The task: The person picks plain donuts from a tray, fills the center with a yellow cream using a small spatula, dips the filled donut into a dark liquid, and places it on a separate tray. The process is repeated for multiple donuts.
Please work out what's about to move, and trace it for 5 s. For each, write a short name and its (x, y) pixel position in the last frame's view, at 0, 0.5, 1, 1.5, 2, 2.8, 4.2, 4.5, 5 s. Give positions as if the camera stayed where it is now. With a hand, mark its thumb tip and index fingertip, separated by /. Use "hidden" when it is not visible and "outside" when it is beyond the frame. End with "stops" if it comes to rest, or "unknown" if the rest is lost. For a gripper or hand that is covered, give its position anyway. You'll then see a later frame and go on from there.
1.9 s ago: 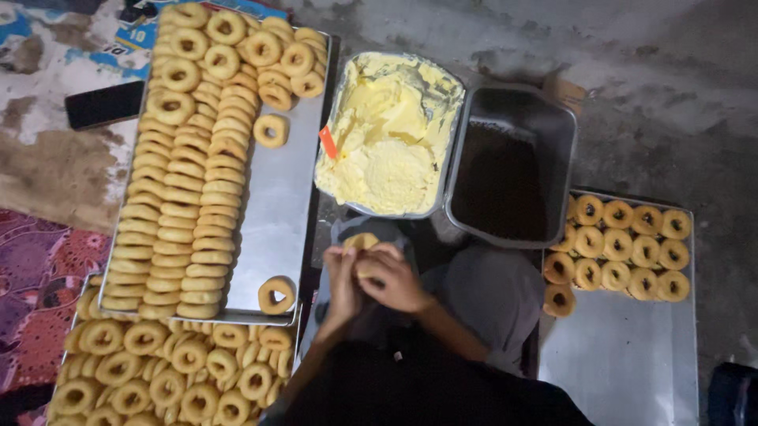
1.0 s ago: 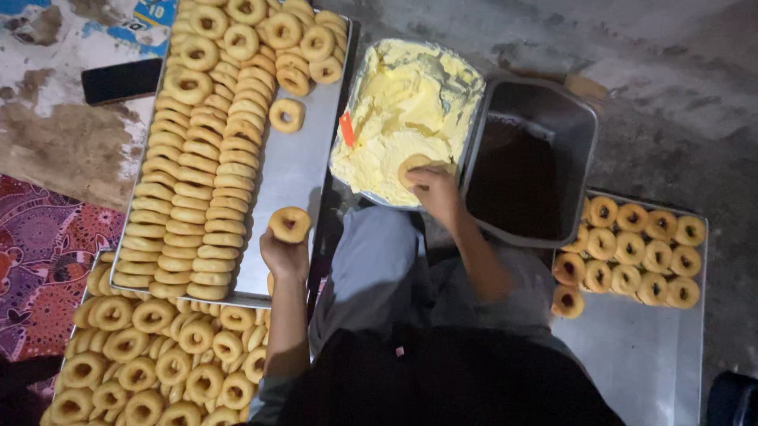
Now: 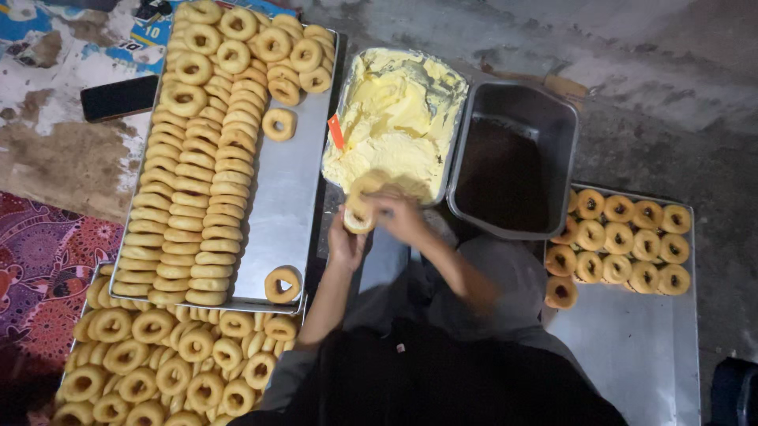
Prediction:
ring donut: (358, 218) (371, 210) (438, 209) (498, 200) (511, 196) hidden hidden hidden hidden
ring donut: (372, 189) (402, 192) (465, 202) (535, 197) (516, 191) (594, 297) stops
ring donut: hidden hidden hidden hidden hidden hidden (330, 195) (305, 212) (344, 237)
ring donut: hidden hidden hidden hidden hidden hidden (409, 259) (407, 246) (354, 222)
left hand: (339, 207)/(357, 199) (356, 210)/(369, 198) (426, 208)/(437, 200) (501, 207)/(503, 196) (496, 193)/(508, 193) (252, 286)/(215, 298) (327, 211)/(323, 196) (296, 208)/(305, 202) (325, 229)/(345, 220)
right hand: (377, 209)/(372, 195) (399, 216)/(397, 201) (469, 222)/(471, 208) (550, 202)/(547, 192) (542, 196)/(557, 184) (602, 286)/(607, 292) (416, 249)/(403, 248) (418, 250)/(412, 234) (365, 240)/(360, 226)

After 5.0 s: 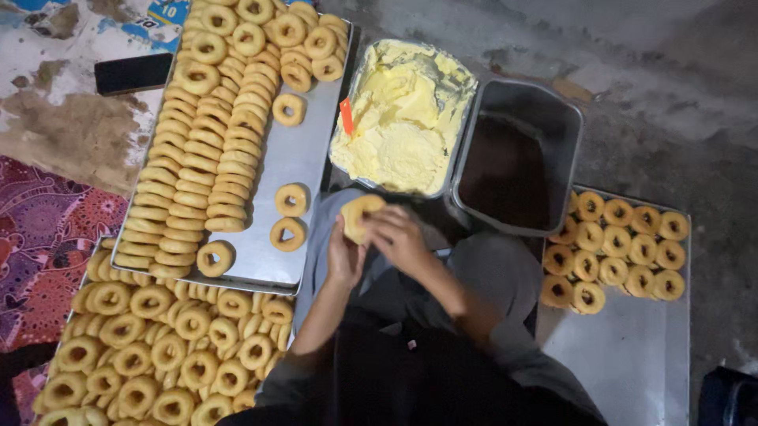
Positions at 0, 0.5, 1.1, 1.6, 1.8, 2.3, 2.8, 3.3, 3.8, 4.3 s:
ring donut: (354, 228) (353, 216) (365, 210) (380, 207) (412, 211) (499, 197) (519, 191) hidden hidden hidden
ring donut: (365, 214) (363, 201) (403, 163) (396, 198) (427, 198) (533, 201) (519, 185) (634, 314) (613, 301) (613, 301)
left hand: (336, 220)/(356, 212) (337, 206)/(355, 198) (345, 210)/(360, 200) (364, 205)/(379, 194) (397, 204)/(412, 194) (498, 201)/(504, 193) (503, 184)/(513, 183) (397, 202)/(391, 190) (238, 202)/(184, 215) (344, 236)/(322, 224)
right hand: (377, 232)/(373, 218) (373, 214)/(367, 204) (392, 182)/(384, 172) (403, 216)/(400, 201) (439, 214)/(442, 199) (555, 203)/(549, 197) (544, 190)/(550, 182) (647, 307)/(646, 309) (637, 280)/(678, 299) (393, 236)/(392, 223)

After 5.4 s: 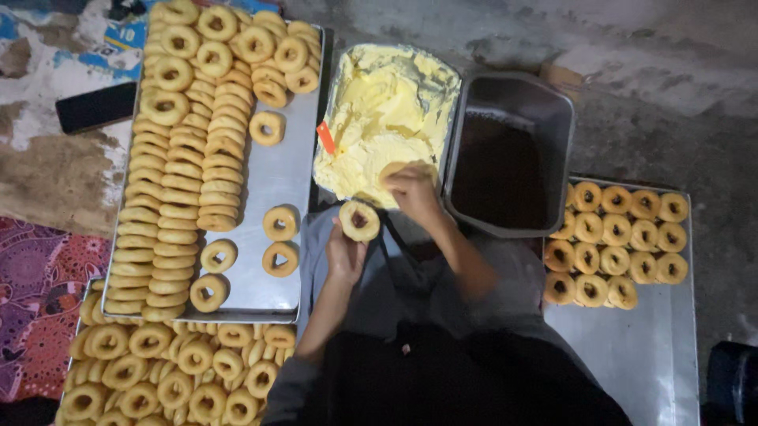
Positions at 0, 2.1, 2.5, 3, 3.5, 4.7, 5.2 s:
ring donut: (359, 220) (633, 250) hidden hidden hidden hidden hidden
ring donut: (397, 176) (645, 236) (662, 298) (643, 296) stops
orange-handled spatula: (326, 138) (326, 138) (326, 138) (326, 138) (370, 115) (459, 206) (395, 223)
left hand: (335, 218)/(353, 210) (503, 201)/(512, 198) (321, 229)/(321, 234) (345, 217)/(325, 206) (300, 200)/(322, 190) (313, 195)/(346, 188) (309, 204)/(357, 195)
right hand: (384, 197)/(379, 190) (629, 255)/(630, 243) (670, 291)/(664, 288) (465, 177)/(472, 162) (360, 133)/(363, 129) (466, 230)/(468, 225) (402, 246)/(402, 243)

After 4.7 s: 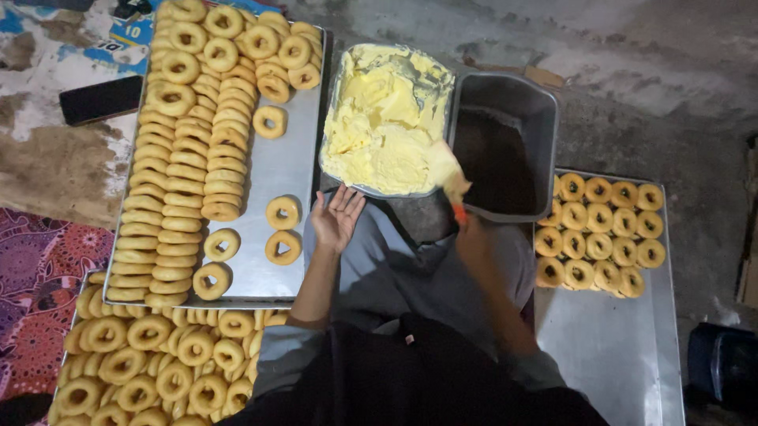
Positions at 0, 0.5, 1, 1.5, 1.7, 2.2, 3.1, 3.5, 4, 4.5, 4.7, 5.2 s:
ring donut: hidden hidden hidden hidden hidden hidden (217, 205) (244, 221) (275, 224) (321, 208) (340, 211) (344, 215)
ring donut: hidden hidden hidden hidden hidden hidden (217, 189) (245, 198) (293, 212) (356, 201) (367, 198) (384, 153)
orange-handled spatula: (455, 201) (396, 217) (388, 200) (417, 202) (409, 200) (378, 192) (342, 159) (321, 140) stops
left hand: (317, 191)/(347, 186) (313, 199)/(358, 191) (309, 198)/(357, 191) (304, 202)/(340, 188) (312, 198)/(343, 187) (331, 198)/(356, 193) (229, 193)/(211, 205) (253, 218)/(233, 230) (293, 217)/(263, 227) (339, 206)/(306, 205) (353, 209)/(324, 205) (320, 207)/(340, 201)
right hand: (462, 223)/(463, 219) (403, 239)/(403, 235) (401, 204)/(393, 219) (420, 218)/(429, 203) (412, 215)/(417, 211) (385, 208)/(388, 202) (282, 110)/(280, 75) (309, 201)/(279, 179) (347, 220)/(324, 190) (386, 222)/(375, 217) (387, 192)/(376, 184) (376, 185)/(375, 170)

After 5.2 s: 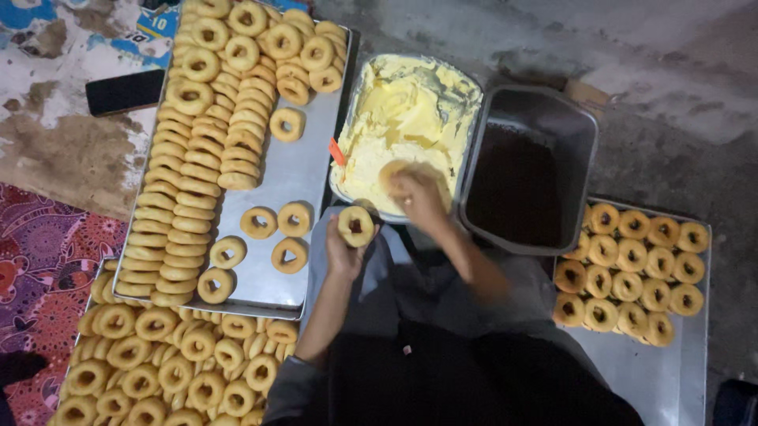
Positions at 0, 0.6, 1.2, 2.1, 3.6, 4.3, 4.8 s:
ring donut: (355, 225) (364, 216) (434, 224) (531, 210) hidden hidden hidden
ring donut: (397, 178) (382, 185) (441, 207) (525, 202) (680, 337) stops
ring donut: hidden hidden hidden hidden (249, 205) (351, 224) (357, 220)
ring donut: hidden hidden hidden hidden (262, 193) (405, 169) (372, 195)
left hand: (331, 214)/(352, 210) (342, 212)/(361, 207) (416, 219)/(430, 211) (520, 202)/(522, 202) (254, 189)/(226, 203) (324, 216)/(349, 210) (334, 214)/(353, 206)
right hand: (389, 200)/(390, 184) (386, 208)/(387, 192) (456, 221)/(466, 205) (557, 217)/(561, 210) (485, 212)/(488, 201) (385, 191)/(384, 181) (379, 212)/(375, 200)

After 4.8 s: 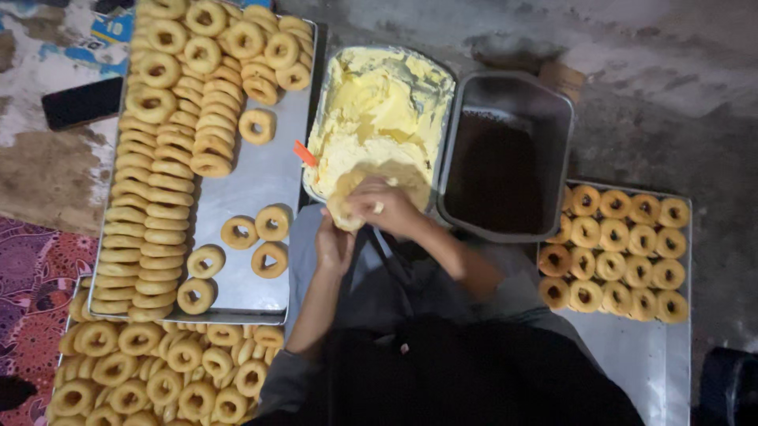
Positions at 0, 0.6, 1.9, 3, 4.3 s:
ring donut: (345, 212) (400, 199) (587, 324) hidden hidden
ring donut: (356, 187) (455, 194) (590, 315) (549, 328) (549, 328)
ring donut: (239, 232) (239, 232) (239, 232) (297, 240) (352, 205)
ring donut: (272, 222) (272, 222) (272, 222) (316, 240) (365, 183)
left hand: (321, 207)/(340, 197) (386, 197)/(400, 189) (333, 209)/(325, 196) (309, 238)/(280, 230) (333, 198)/(350, 189)
right hand: (366, 203)/(361, 190) (449, 203)/(447, 197) (591, 319)/(592, 315) (389, 285)/(375, 275) (375, 198)/(366, 184)

